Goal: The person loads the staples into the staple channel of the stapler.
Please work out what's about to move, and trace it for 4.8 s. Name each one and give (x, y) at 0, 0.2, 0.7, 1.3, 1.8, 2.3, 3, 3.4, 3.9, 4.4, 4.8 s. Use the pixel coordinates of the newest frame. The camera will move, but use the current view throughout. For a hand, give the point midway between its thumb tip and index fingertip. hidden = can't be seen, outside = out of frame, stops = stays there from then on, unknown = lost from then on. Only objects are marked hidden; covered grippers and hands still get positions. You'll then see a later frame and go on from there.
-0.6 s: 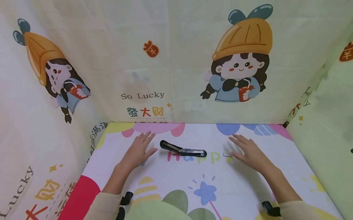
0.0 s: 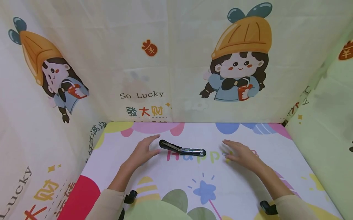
silver strip of staples: (227, 154) (227, 154) (227, 154) (226, 153) (226, 154) (226, 153) (215, 149) (203, 148) (193, 148) (188, 149) (187, 150)
right hand: (225, 151) (225, 152) (225, 153) (225, 155) (225, 156) (225, 156) (214, 152) (203, 150) (192, 149) (187, 151) (187, 152)

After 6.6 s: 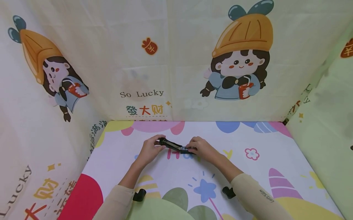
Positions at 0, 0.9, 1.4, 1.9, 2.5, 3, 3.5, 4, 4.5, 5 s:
left hand: (165, 143) (165, 144) (165, 143) (164, 143) (165, 143) (165, 143) (165, 143) (169, 141) (174, 141) (182, 143)
right hand: (187, 151) (187, 153) (190, 153) (196, 153) (199, 153) (202, 152) stops

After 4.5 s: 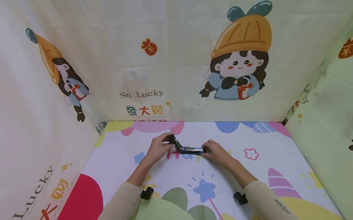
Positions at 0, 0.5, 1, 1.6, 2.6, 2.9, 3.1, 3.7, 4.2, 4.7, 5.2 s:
black stapler: (188, 150) (190, 149) (193, 148) (195, 148) stops
left hand: (174, 141) (182, 143) (190, 144) (195, 147) stops

